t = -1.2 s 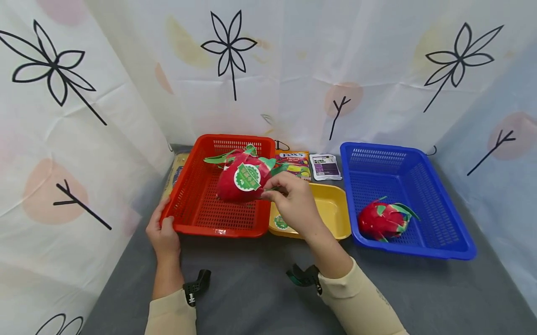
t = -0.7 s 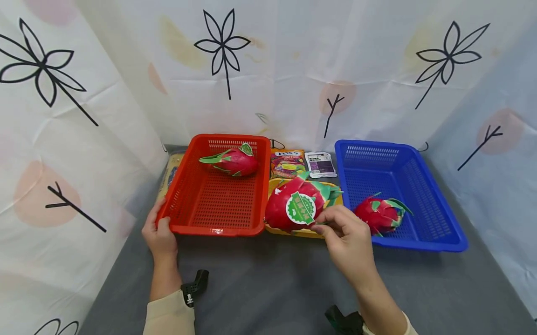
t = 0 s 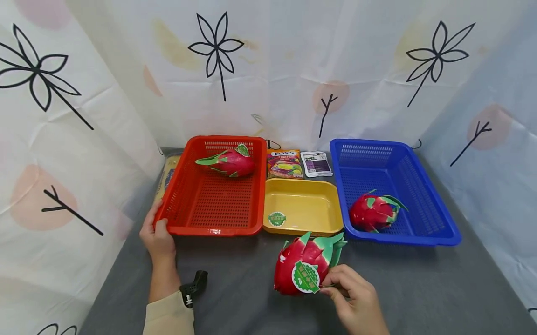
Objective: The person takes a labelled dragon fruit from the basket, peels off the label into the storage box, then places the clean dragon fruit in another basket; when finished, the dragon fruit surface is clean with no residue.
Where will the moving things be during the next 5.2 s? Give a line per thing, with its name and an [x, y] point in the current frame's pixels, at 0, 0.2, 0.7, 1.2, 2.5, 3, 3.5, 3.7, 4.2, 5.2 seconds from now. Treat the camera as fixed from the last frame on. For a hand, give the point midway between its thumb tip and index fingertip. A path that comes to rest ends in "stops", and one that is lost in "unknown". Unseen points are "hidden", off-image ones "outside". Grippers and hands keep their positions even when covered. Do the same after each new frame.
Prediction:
dragon fruit: [305, 265] [302, 266] [299, 259] [296, 255] [295, 252] [295, 252] [289, 259] [294, 255] [287, 258] [278, 269]
round green label: [305, 276] [302, 274] [297, 269] [292, 262] [290, 255] [293, 255] [292, 235] [294, 216] [291, 180] [273, 198]
left hand: [157, 210] [156, 210] [153, 211] [194, 218] [286, 257] [289, 258] [290, 258] [289, 259] [279, 259] [266, 265]
right hand: [321, 291] [316, 291] [307, 282] [302, 280] [301, 271] [291, 268] [297, 249] [300, 229] [297, 189] [275, 199]

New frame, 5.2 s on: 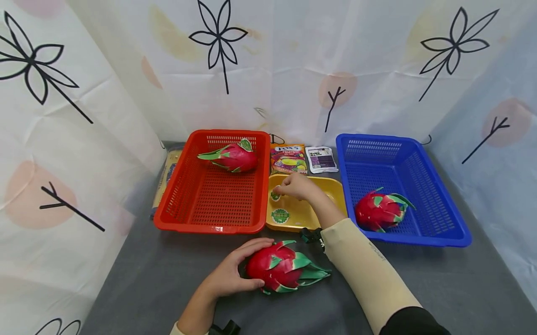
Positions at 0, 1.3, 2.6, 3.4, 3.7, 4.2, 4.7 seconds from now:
dragon fruit: [279, 267] hidden [278, 268] [303, 248] [335, 212] [361, 175] [374, 163]
right hand: [279, 196] [283, 193] [292, 270] [332, 250] [368, 214] [394, 176] [400, 162]

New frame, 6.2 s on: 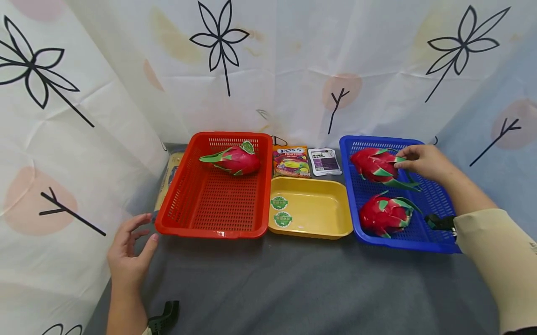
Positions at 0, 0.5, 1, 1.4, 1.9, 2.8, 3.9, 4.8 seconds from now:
dragon fruit: [375, 165] [375, 166] [373, 167] [372, 168] [372, 169] [370, 178] stops
left hand: [147, 226] [154, 220] [156, 220] [159, 220] stops
right hand: [396, 162] [395, 164] [393, 164] [392, 166] [390, 166] [384, 164] [291, 179] [246, 141]

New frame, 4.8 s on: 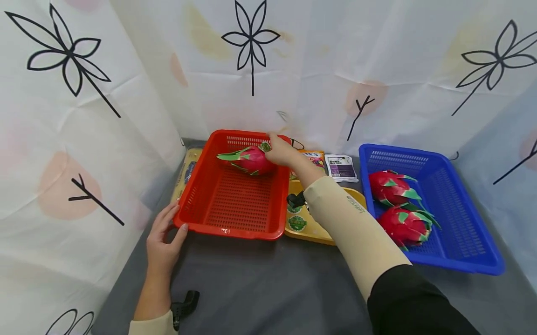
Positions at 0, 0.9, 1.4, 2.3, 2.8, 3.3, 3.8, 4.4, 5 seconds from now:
dragon fruit: [253, 161] [242, 180] [237, 182] [235, 178] [242, 159] [274, 173] [309, 205] [326, 259] [320, 272]
round green label: [265, 147] [252, 174] [243, 179] [227, 174] [238, 152] [274, 164] [314, 199] [332, 257] [319, 268]
right hand: [266, 142] [260, 164] [248, 166] [244, 177] [259, 158] [297, 175] [336, 211] [353, 269] [339, 280]

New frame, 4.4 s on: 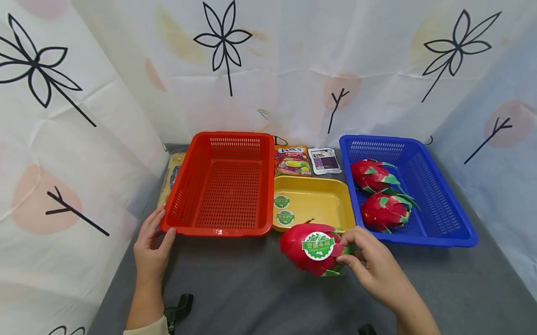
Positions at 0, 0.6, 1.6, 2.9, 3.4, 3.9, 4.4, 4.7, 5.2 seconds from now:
dragon fruit: [313, 248] [309, 262] [308, 264] [309, 266] [309, 266] [306, 266] [304, 265] [308, 267] [308, 268]
round green label: [318, 246] [308, 258] [305, 260] [304, 268] [304, 266] [304, 264] [298, 262] [309, 239] [312, 194]
left hand: [165, 222] [165, 222] [192, 225] [299, 273] [298, 268] [298, 267] [299, 268] [299, 267] [295, 271]
right hand: [338, 255] [327, 268] [323, 265] [323, 269] [318, 263] [310, 264] [307, 261] [315, 236] [318, 193]

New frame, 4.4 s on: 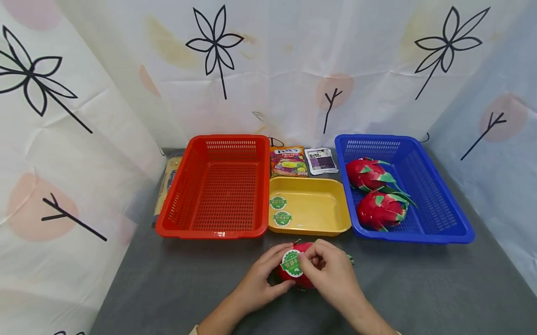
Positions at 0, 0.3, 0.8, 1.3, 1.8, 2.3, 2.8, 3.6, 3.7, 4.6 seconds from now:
round green label: [293, 262] [302, 239] [306, 194] [300, 190] [297, 198] [300, 204] [300, 204] [300, 208] [301, 210] [305, 212]
right hand: [302, 262] [308, 236] [312, 193] [305, 189] [302, 200] [305, 208] [304, 211] [305, 211] [305, 212] [303, 197]

